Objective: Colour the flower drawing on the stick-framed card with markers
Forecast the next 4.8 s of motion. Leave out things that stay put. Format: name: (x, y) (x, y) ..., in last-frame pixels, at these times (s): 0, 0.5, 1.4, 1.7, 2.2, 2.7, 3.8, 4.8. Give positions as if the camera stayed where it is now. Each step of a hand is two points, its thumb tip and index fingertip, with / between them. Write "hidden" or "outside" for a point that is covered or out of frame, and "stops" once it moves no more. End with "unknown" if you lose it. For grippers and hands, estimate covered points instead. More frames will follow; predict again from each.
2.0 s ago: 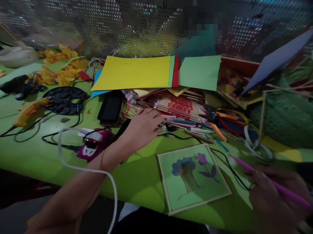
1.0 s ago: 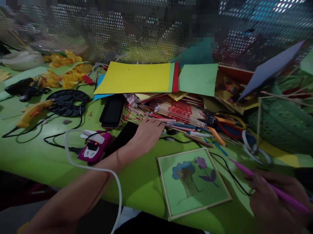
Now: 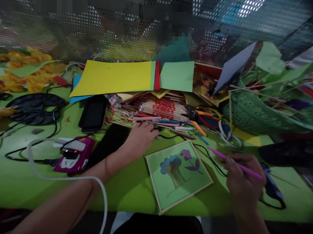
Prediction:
pink marker: (236, 164) (234, 162) (220, 141) (215, 132) (230, 139) (225, 141) (228, 141) (230, 138)
stick-framed green card with flower drawing: (178, 175) (178, 175) (178, 175) (178, 175) (185, 170) (188, 166) (187, 164) (186, 162)
black glue gun power cord: (197, 144) (197, 144) (202, 140) (202, 134) stops
left hand: (153, 136)/(154, 135) (156, 154)/(154, 150) (169, 147)/(170, 138) (164, 144)/(168, 139) (158, 150)/(157, 149) (157, 151)/(156, 150) (167, 203)/(176, 182) (172, 209)/(178, 183)
right hand: (225, 157)/(229, 158) (226, 155)/(228, 155) (216, 138)/(210, 135) (213, 130)/(208, 128) (229, 138)/(221, 132) (219, 139)/(216, 132) (222, 137)/(217, 132) (225, 135)/(224, 130)

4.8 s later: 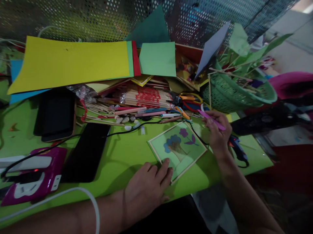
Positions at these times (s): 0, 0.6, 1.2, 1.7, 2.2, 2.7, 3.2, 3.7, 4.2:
pink marker: (212, 120) (180, 141) (173, 143) (173, 143) (172, 144) (172, 143) (173, 143) (173, 142) (177, 140)
right hand: (208, 118)/(207, 113) (172, 141)/(171, 139) (164, 143)/(166, 143) (165, 142)/(167, 144) (164, 143)/(166, 144) (164, 142)/(167, 144) (165, 141)/(168, 144) (164, 141)/(168, 143) (168, 138)/(172, 137)

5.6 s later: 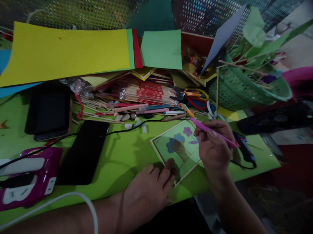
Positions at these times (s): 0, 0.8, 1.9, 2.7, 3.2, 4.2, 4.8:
pink marker: (213, 133) (183, 142) (177, 144) (177, 142) (177, 142) (178, 145) (178, 145)
right hand: (207, 131)/(208, 126) (171, 142)/(173, 141) (166, 143)/(169, 143) (166, 141)/(172, 143) (166, 141)/(171, 143) (168, 145)/(171, 146) (168, 145)/(171, 146)

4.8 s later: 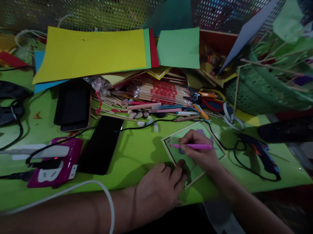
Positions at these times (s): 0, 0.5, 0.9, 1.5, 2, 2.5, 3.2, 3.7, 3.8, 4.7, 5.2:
pink marker: (191, 146) (192, 146) (192, 146) (193, 147) (193, 144) (193, 145) (194, 145) (196, 144) (195, 143) (194, 145) (205, 143)
right hand: (180, 145)/(184, 147) (180, 144)/(184, 146) (181, 146)/(185, 147) (181, 146)/(186, 148) (181, 142)/(187, 144) (181, 143)/(187, 145) (182, 144)/(189, 146) (183, 141)/(189, 144) (183, 141)/(189, 143) (184, 143)/(188, 146) (191, 139)/(196, 140)

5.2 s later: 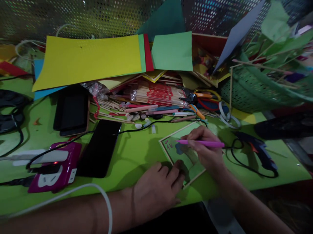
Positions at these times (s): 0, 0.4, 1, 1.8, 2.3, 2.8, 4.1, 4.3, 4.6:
pink marker: (201, 143) (243, 134) (236, 124) (208, 128) (207, 128) (208, 129) (207, 128) (207, 129) (208, 127)
left hand: (183, 201)/(183, 174) (158, 141)/(158, 139) (173, 164)/(173, 160) (181, 184)/(181, 175) (180, 183)/(181, 174) (181, 182)/(182, 174) (177, 184)/(180, 175) stops
right hand: (187, 139)/(192, 140) (236, 127)/(240, 129) (226, 121)/(228, 123) (199, 127)/(203, 128) (198, 126)/(203, 128) (200, 128)/(204, 129) (198, 126)/(202, 128) (198, 127)/(202, 129) (200, 125)/(204, 127)

